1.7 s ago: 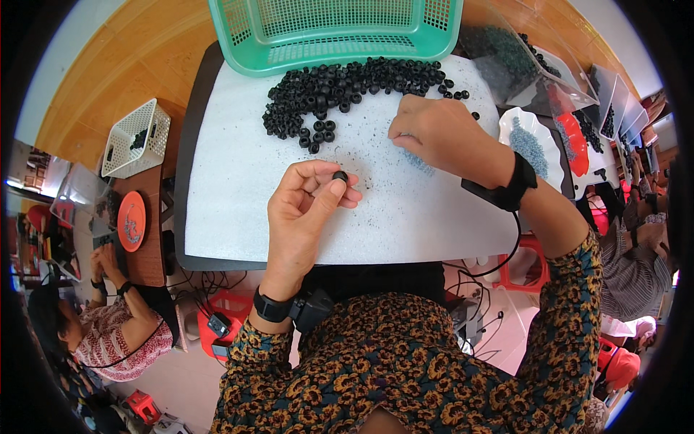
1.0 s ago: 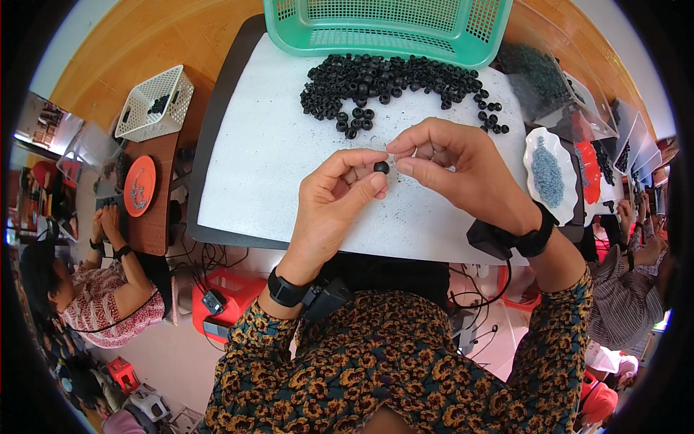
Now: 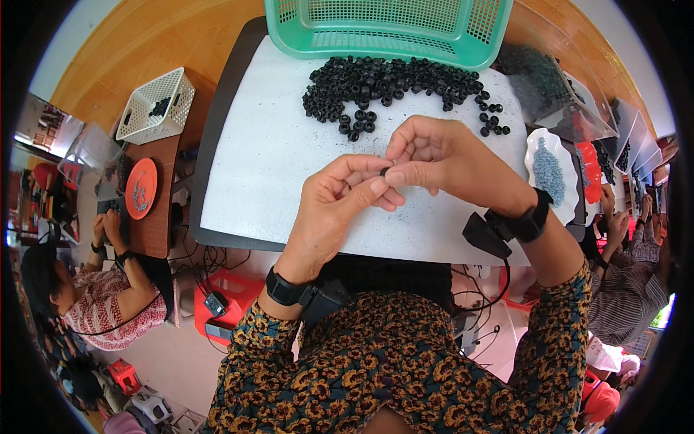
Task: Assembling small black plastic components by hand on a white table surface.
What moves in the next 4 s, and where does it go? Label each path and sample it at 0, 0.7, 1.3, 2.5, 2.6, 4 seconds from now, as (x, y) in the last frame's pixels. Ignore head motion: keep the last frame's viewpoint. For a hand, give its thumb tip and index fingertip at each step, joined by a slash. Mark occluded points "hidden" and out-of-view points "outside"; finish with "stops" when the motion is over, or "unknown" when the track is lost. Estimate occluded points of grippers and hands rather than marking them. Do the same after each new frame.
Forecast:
left hand: (383, 179)/(388, 161) (380, 182)/(387, 169) (381, 184)/(388, 166) (379, 177)/(384, 162) (380, 176)/(386, 161) (397, 199)/(399, 170)
right hand: (393, 175)/(393, 165) (436, 95)/(437, 90) (434, 97)/(432, 93) (402, 171)/(392, 163) (404, 174)/(396, 164) (433, 170)/(417, 165)

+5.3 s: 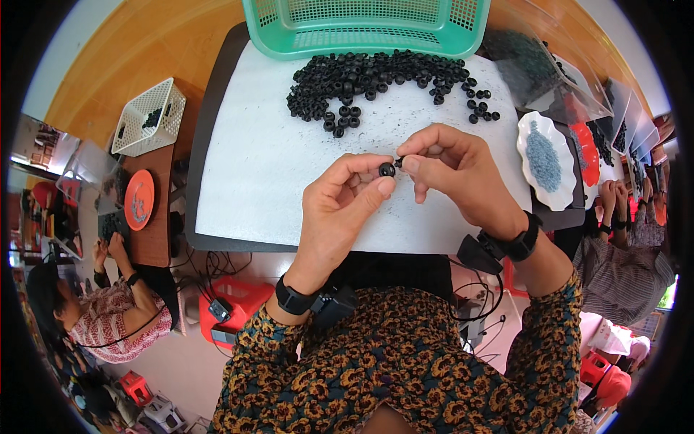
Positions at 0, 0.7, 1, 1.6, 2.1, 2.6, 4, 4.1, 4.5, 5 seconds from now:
black round plastic cap: (386, 170) (388, 171) (397, 181) (418, 190) (529, 40) hidden hidden hidden hidden hidden
black round plastic cap: (344, 122) (344, 122) (344, 122) (344, 122) (344, 122) (344, 122) (364, 176) (365, 177) (361, 177) (359, 177)
small black plastic insert: (399, 163) (395, 172) (405, 182) (421, 190) (531, 41) hidden hidden hidden hidden hidden
left hand: (388, 187)/(388, 163) (391, 186)/(392, 165) (397, 198)/(401, 173) (410, 196)/(428, 179) (368, 184)/(377, 155) (330, 170)/(329, 147) (366, 184)/(367, 167) (367, 186)/(367, 170) (362, 186)/(362, 170) (361, 186)/(362, 169)
right hand: (410, 164)/(401, 158) (407, 180)/(405, 168) (415, 181)/(405, 173) (431, 187)/(414, 198) (550, 54)/(533, 58) (379, 114)/(370, 117) (461, 109)/(462, 104) (454, 118)/(454, 115) (469, 132)/(470, 133) (456, 131)/(449, 124)

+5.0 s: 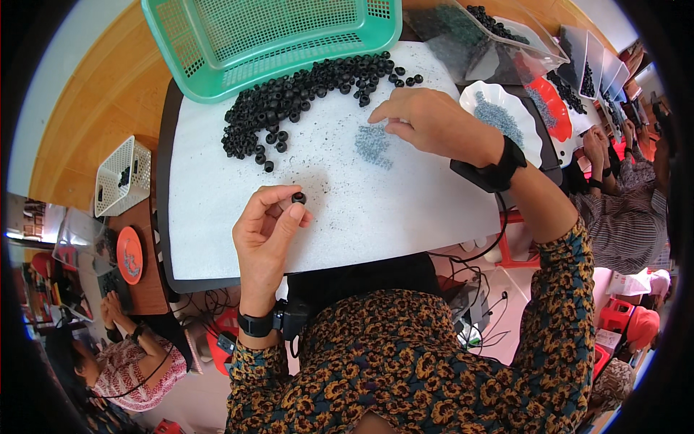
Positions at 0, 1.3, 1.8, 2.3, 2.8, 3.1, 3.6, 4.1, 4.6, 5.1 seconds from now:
black round plastic cap: (298, 199) (303, 200) (326, 185) (311, 172) hidden hidden hidden hidden (296, 167) (306, 173)
tiny blue-gray spring: hidden (381, 140) (337, 172) (330, 155) (330, 159) (326, 156) (327, 151) (337, 139) (340, 148) (344, 158)
left hand: (299, 208)/(298, 191) (301, 211)/(298, 193) (322, 197)/(316, 173) (308, 181)/(308, 159) (325, 169)/(329, 155) (322, 169)/(322, 155) (317, 153)/(323, 163) (313, 147)/(328, 165) (286, 162)/(303, 137) (304, 178)/(306, 147)
right hand: (393, 125)/(385, 120) (396, 139)/(397, 132) (352, 174)/(354, 161) (338, 163)/(345, 161) (341, 158)/(346, 169) (337, 160)/(343, 164) (338, 157)/(337, 147) (348, 149)/(350, 138) (354, 145)/(356, 139) (352, 166)/(354, 160)

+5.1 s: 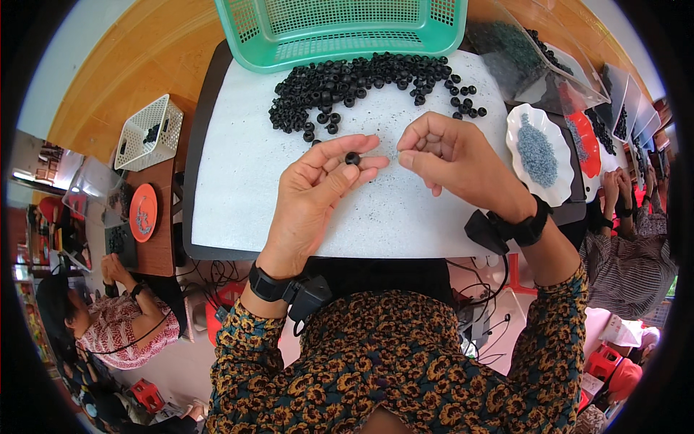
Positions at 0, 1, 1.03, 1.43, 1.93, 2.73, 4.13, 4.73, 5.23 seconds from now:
black round plastic cap: (352, 159) (369, 167) (370, 165) (381, 169) (382, 181) (350, 192) (367, 187) (378, 188) (374, 180)
small black plastic insert: hidden hidden hidden hidden hidden hidden (392, 145) (389, 142) (385, 175)
tiny blue-gray spring: (397, 152) (378, 164) (379, 162) (388, 164) hidden hidden hidden hidden hidden
left hand: (355, 164)/(360, 134) (369, 179)/(371, 151) (370, 180)/(372, 151) (378, 184)/(385, 154) (383, 193)/(385, 163) (354, 207)/(355, 184) (367, 199)/(368, 174) (378, 200)/(382, 175) (370, 190)/(371, 173)
right hand: (404, 161)/(405, 155) (391, 168)/(386, 161) (392, 167)/(387, 160) (401, 176)/(404, 164) (401, 184)/(402, 171) (356, 195)/(364, 190) (403, 148)/(396, 150) (398, 144)/(382, 141) (393, 181)/(391, 170)

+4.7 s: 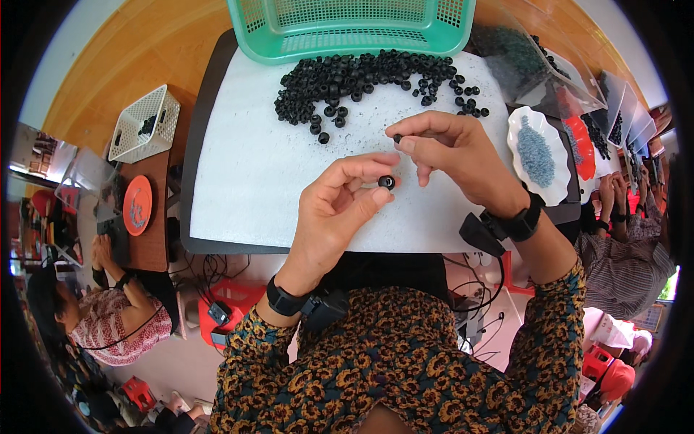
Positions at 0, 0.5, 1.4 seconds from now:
small black plastic insert: (398, 138) (392, 170) (399, 193)
right hand: (407, 140)/(390, 137) (401, 176)/(398, 166) (405, 193)/(391, 196)

